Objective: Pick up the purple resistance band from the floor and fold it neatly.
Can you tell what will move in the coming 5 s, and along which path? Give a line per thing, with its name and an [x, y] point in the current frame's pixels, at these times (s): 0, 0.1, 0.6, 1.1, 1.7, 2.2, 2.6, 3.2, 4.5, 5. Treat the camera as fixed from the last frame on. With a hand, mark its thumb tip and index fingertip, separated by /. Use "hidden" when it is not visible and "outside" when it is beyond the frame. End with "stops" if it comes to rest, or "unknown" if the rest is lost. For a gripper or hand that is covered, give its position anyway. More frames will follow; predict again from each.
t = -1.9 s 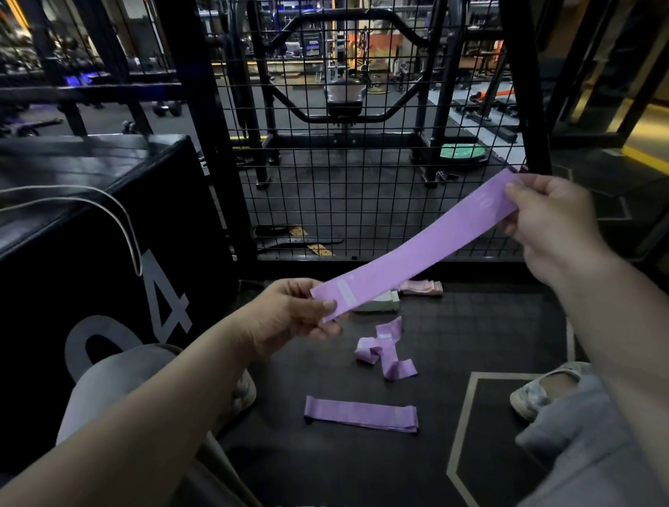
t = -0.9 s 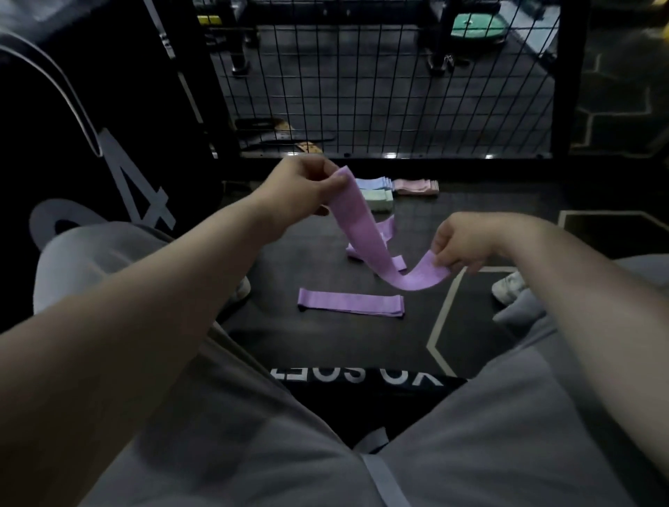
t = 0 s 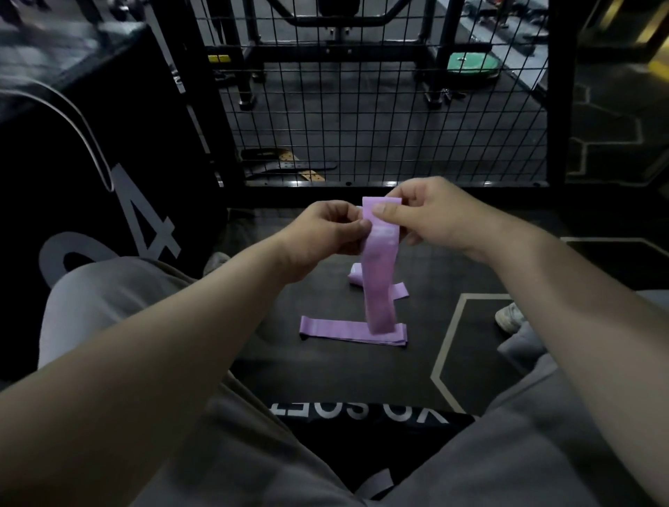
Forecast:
purple resistance band: [379, 266] [377, 259] [371, 254] [357, 301] [355, 327] stops
left hand: [368, 225]/[367, 228] [372, 225]/[372, 224] [345, 282]/[339, 281] [302, 301]/[301, 302] [308, 318]/[308, 317] [328, 339]/[328, 314] [329, 334]/[331, 318] [311, 320]/[303, 312] [311, 323]/[296, 323] [309, 323]/[305, 326]
right hand: [374, 211]/[378, 215] [377, 205]/[379, 211] [422, 218]/[419, 218] [410, 299]/[407, 302] [399, 329]/[403, 331] [385, 346]/[385, 315] [381, 340]/[384, 321] [392, 324]/[403, 316] [395, 333]/[412, 337] [398, 328]/[403, 330]

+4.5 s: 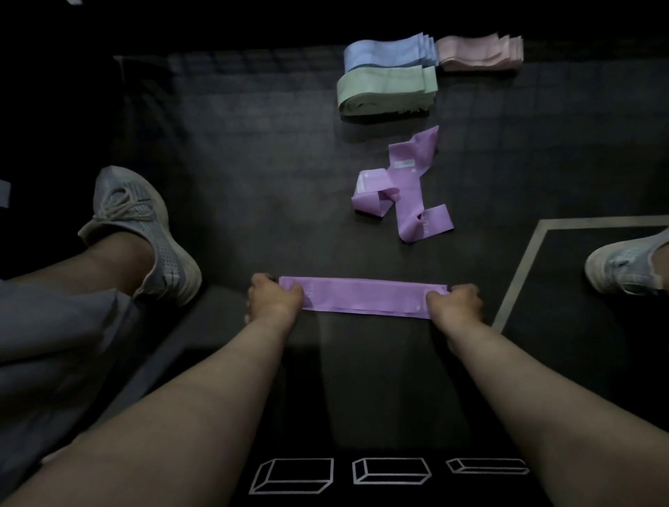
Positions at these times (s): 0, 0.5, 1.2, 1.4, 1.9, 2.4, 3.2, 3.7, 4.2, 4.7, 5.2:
purple resistance band: [409, 204] [409, 204] [409, 204] [418, 189] [469, 80] outside hidden hidden hidden hidden [625, 107]
left hand: [297, 285]/[273, 282] [293, 285]/[288, 287] [299, 271]/[274, 263] [310, 256]/[285, 242] [382, 174]/[389, 189] unknown
right hand: [428, 293]/[452, 293] [433, 287]/[440, 287] [392, 239]/[401, 225] [423, 210]/[430, 202] outside unknown

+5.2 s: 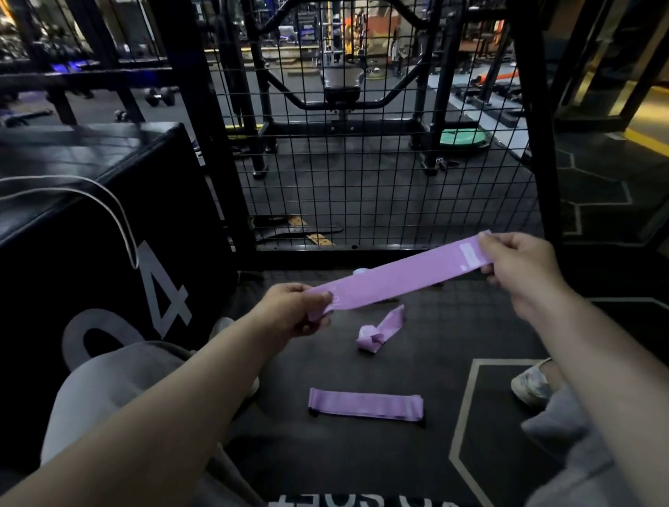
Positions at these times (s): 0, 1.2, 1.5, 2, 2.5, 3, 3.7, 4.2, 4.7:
purple resistance band: [399, 276] [368, 391] [367, 398] [364, 400] [363, 399] [362, 402] [357, 386] stops
left hand: [332, 297]/[329, 298] [317, 383]/[317, 384] [315, 391]/[311, 390] [329, 403]/[335, 385] [315, 393]/[301, 388] [314, 398]/[306, 398] [312, 384]/[307, 386] [332, 407]/[325, 378] [341, 405]/[337, 383]
right hand: [483, 230]/[478, 240] [414, 388]/[415, 392] [416, 397]/[419, 400] [396, 417]/[387, 388] [416, 400]/[436, 404] [412, 405]/[426, 406] [403, 395]/[406, 396] [386, 406]/[388, 375] [377, 391]/[377, 372]

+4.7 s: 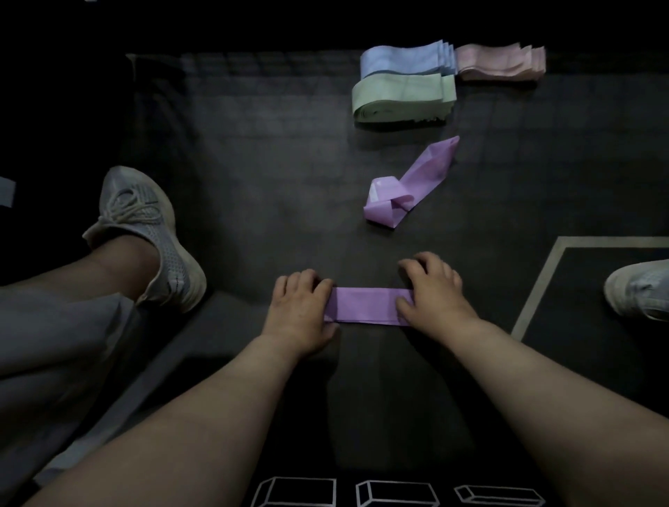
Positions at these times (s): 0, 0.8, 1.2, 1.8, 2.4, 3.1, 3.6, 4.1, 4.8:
purple resistance band: [368, 305] [380, 323] stops
purple resistance band: [407, 186] [428, 191] [562, 12] hidden hidden hidden hidden hidden hidden
left hand: [338, 319]/[331, 280] [389, 217]/[375, 182] unknown
right hand: [396, 298]/[398, 264] [458, 127]/[467, 101] unknown

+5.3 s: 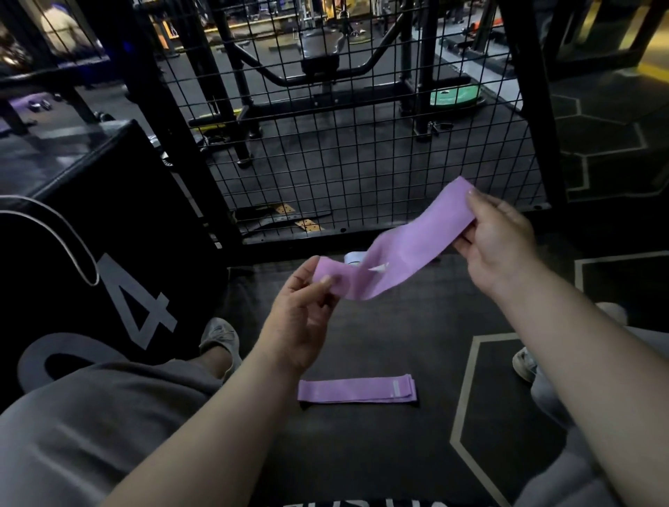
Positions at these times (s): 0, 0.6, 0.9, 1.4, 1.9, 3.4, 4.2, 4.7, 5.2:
purple resistance band: [400, 251] [368, 250] [350, 289] [367, 292] [356, 300] [390, 296] [394, 293] [370, 318] [348, 345]
left hand: [336, 282]/[329, 262] [280, 246]/[285, 256] [359, 242]/[349, 244] [359, 235]/[350, 248] [370, 247]/[360, 254] [392, 310]/[393, 299] [336, 360]/[332, 357] [309, 285]/[304, 289] [359, 310]/[362, 295]
right hand: [466, 193]/[463, 194] [457, 222]/[457, 221] [403, 260]/[400, 247] [362, 289]/[369, 268] [368, 263]/[367, 260] [391, 234]/[382, 239] [456, 224]/[446, 228] [417, 271]/[417, 281] [370, 292]/[370, 296]

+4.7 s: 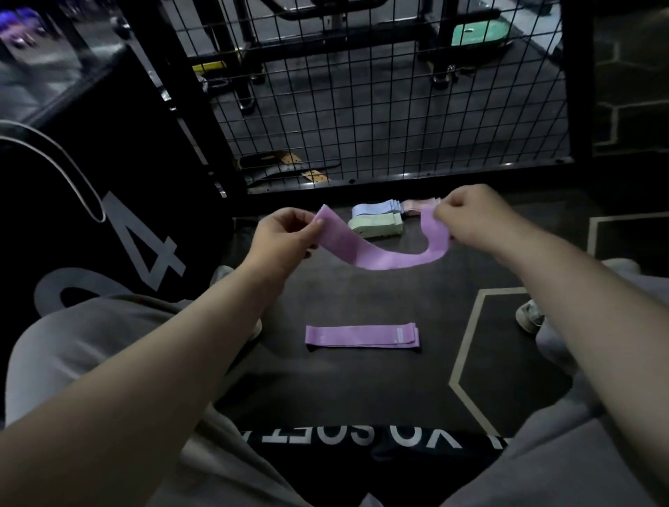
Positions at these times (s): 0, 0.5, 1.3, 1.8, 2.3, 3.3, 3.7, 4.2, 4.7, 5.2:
purple resistance band: [384, 258] [361, 283] [387, 264] [371, 265] [359, 311] [361, 334] stops
left hand: [322, 223]/[317, 227] [374, 249]/[377, 233] [371, 298]/[365, 294] [304, 296]/[300, 293] [304, 311]/[301, 311] [330, 341]/[326, 315] [331, 336]/[335, 325] [343, 341]/[347, 321] [322, 329]/[301, 323] [316, 338]/[313, 337]
right hand: [435, 212]/[434, 223] [386, 229]/[386, 233] [436, 186]/[431, 196] [434, 208]/[428, 222] [418, 301]/[415, 307] [390, 348]/[393, 316] [388, 345]/[388, 326] [382, 345]/[376, 321] [409, 332]/[434, 332] [408, 337]/[418, 343]

